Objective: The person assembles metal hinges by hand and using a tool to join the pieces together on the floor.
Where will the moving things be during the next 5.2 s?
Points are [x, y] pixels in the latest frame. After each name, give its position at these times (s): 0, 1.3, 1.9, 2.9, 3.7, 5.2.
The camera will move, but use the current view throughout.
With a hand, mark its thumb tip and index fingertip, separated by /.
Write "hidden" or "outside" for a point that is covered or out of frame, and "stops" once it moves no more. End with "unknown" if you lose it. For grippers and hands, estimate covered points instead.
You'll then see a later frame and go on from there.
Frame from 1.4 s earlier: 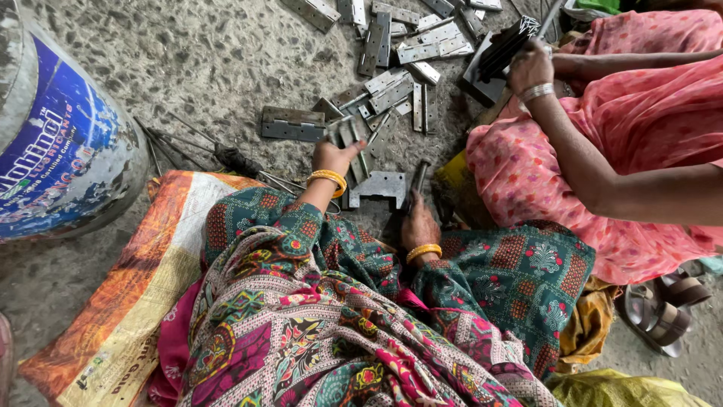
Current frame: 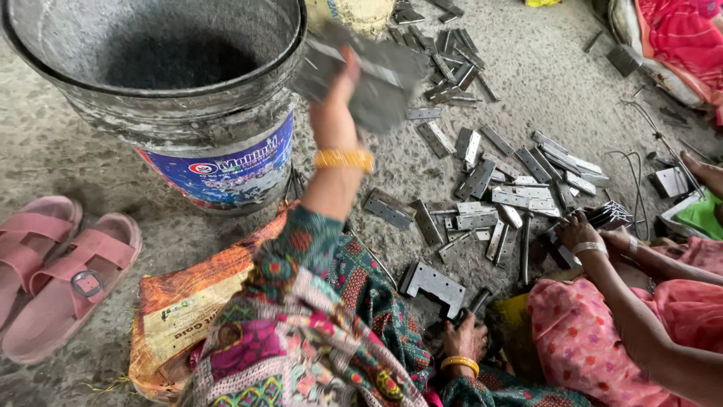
thick steel bolt used as a hammer: [474, 308] [485, 290] stops
stack of steel hinges: [389, 209] [388, 207] [389, 195] [402, 193] [410, 215] [434, 239]
left hand: [350, 69]/[345, 68] [370, 174]/[373, 176] [397, 183]/[379, 185] [408, 186]/[404, 184] [415, 211]/[405, 209] [438, 214]/[420, 225]
right hand: [558, 231]/[551, 221] [400, 225]/[409, 202] [413, 213]/[415, 207] [424, 232]/[440, 219] [445, 273]/[448, 268] [454, 246]/[451, 238]

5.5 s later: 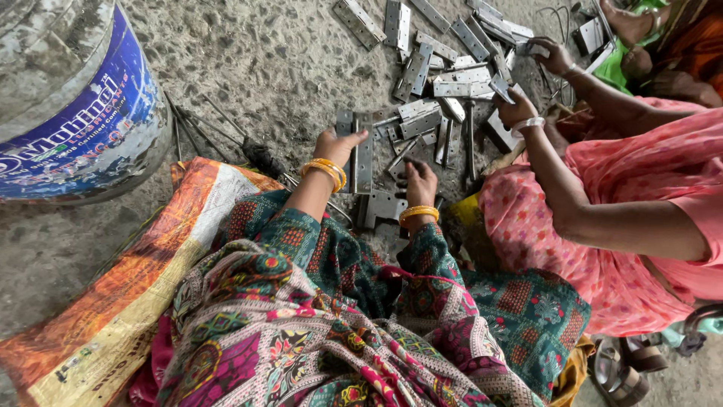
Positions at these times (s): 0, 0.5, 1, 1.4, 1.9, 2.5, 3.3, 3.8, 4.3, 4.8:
thick steel bolt used as a hammer: [438, 205] [438, 205] [438, 205] [438, 205] [438, 205] [425, 210] [445, 217] [433, 215] [442, 221] [432, 220]
stack of steel hinges: [356, 151] [344, 142] [343, 140] [351, 166] [379, 179] [369, 189] [416, 204] [410, 212] stops
left hand: [370, 133]/[357, 135] [345, 112]/[348, 117] [348, 115]/[347, 122] [361, 147]/[354, 157] [391, 167]/[378, 172] [380, 185]/[366, 172] [417, 221]/[421, 198] [417, 226]/[421, 203] stops
right hand: [407, 163]/[405, 157] [492, 52]/[467, 52] [426, 174]/[438, 154] [413, 209]/[410, 203] [402, 190]/[401, 176] [415, 206]/[423, 195] [435, 246]/[455, 220] [436, 252]/[447, 216] [440, 255]/[459, 224] [446, 259]/[463, 225]

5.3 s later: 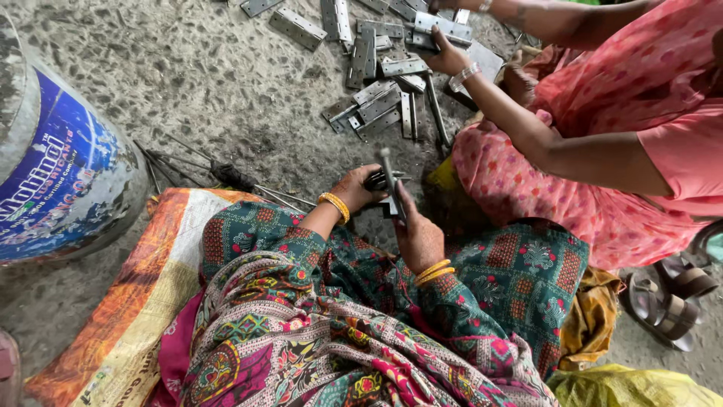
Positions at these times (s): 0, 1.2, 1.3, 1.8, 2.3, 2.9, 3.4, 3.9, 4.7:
thick steel bolt used as a hammer: [392, 187] [420, 184] [422, 184] [417, 184] [420, 188] [417, 180] [410, 184] stops
thin metal rod tool with black magnet head: [244, 182] [244, 182] [244, 182] [244, 182] [242, 175] [239, 166] [283, 163] [341, 106] [323, 62]
stack of steel hinges: [378, 180] [360, 160] [357, 155] [286, 138] hidden hidden hidden hidden hidden
left hand: [387, 195]/[388, 170] [362, 162]/[352, 159] [359, 156]/[351, 153] [285, 129]/[267, 117] unknown
right hand: [405, 216]/[413, 179] [413, 220]/[416, 203] [412, 220]/[416, 203] [397, 216]/[407, 200] [393, 207]/[405, 191] [392, 209]/[400, 189] [333, 208]/[343, 166] [359, 152]/[359, 145] [351, 123]/[351, 98]

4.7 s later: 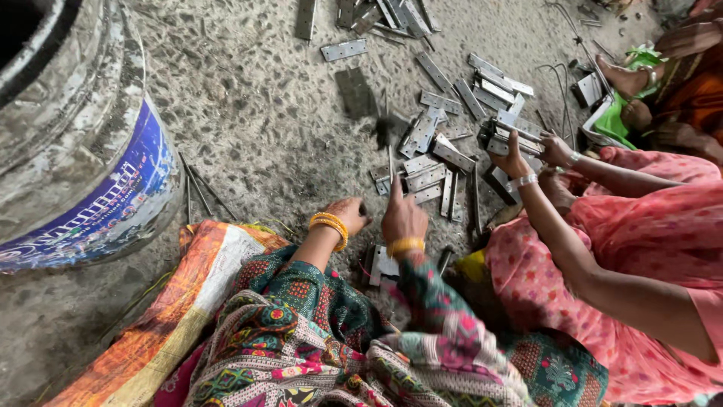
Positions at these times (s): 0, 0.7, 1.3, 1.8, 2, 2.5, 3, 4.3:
thin metal rod tool with black magnet head: [390, 147] [447, 126] [407, 203] [365, 76] [371, 104] [447, 184] [424, 227] [409, 158]
open steel hinge with one dark leaf: [356, 93] [344, 104] [344, 104] [344, 104] [344, 103] [355, 183] stops
folded bluish steel hinge: [343, 50] [343, 50] [343, 50] [343, 50] [345, 68] [397, 155] stops
left hand: [369, 220]/[358, 208] [368, 224]/[355, 215] [372, 222]/[358, 213] [367, 224]/[357, 218] [370, 221]/[360, 218] [367, 222]/[354, 210] [358, 219]/[345, 214] [349, 214]/[338, 212]
right hand: [394, 204]/[399, 179] [446, 165]/[454, 148] [416, 263]/[423, 243] [516, 111]/[481, 110] [424, 160]/[413, 140] [465, 251]/[467, 227] [443, 297]/[442, 264] [430, 219]/[422, 191]

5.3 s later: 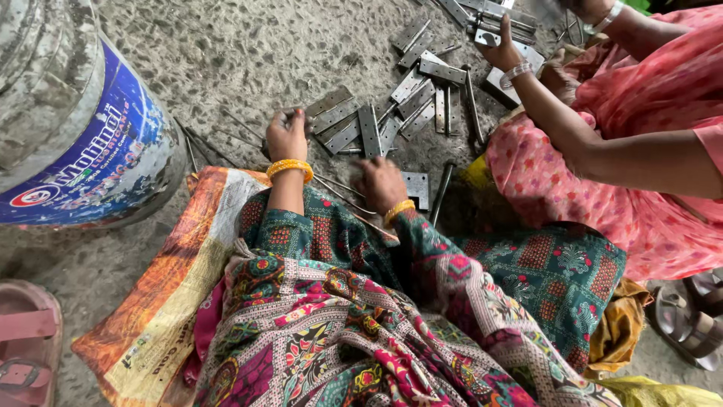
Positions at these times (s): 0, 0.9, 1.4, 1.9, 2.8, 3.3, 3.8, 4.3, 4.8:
thin metal rod tool with black magnet head: [316, 177] [274, 172] stops
stack of steel hinges: [369, 131] [368, 173] [365, 170] [334, 113] [306, 113] [330, 141] [324, 124] [303, 111] [303, 117]
left hand: [300, 110]/[303, 114] [339, 141]/[326, 146] [374, 159]/[347, 164] [327, 108]/[332, 113] [315, 108]/[314, 106] [334, 133]/[327, 141] [334, 113]/[330, 131] [310, 102]/[301, 115] [309, 105]/[303, 116]
right hand: [353, 183]/[353, 158] [387, 190]/[386, 168] [377, 185]/[378, 167] [389, 151]/[401, 138] [413, 165]/[415, 137] [409, 185]/[414, 173] [385, 132]/[386, 117] [371, 143]/[364, 129] [384, 146]/[381, 126]

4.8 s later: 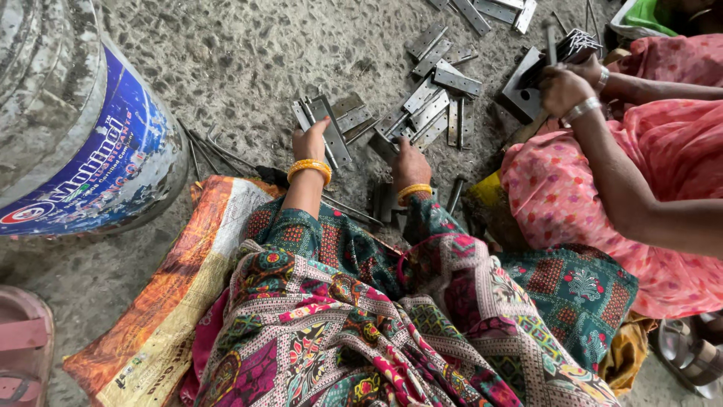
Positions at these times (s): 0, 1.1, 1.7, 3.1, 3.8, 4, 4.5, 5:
thick steel bolt used as a hammer: [454, 197] [454, 197] [454, 197] [458, 208] [541, 157] [471, 198] [467, 192] [460, 209]
stack of steel hinges: [322, 132] [344, 141] [321, 131] [409, 165] [429, 180] [421, 184] [423, 187] [385, 170]
left hand: [326, 118]/[317, 127] [339, 114]/[332, 130] [320, 116]/[320, 125] [423, 176]/[411, 165] [435, 198]/[427, 173] [434, 202]/[425, 177] [434, 203]/[426, 178] [394, 161]/[383, 175]
right hand: [398, 163]/[396, 142] [507, 113]/[494, 107] [509, 72]/[497, 80] [440, 232]/[463, 203] [505, 204]/[527, 177] [474, 217]/[486, 190] [460, 224]/[471, 193] [450, 231]/[460, 208]

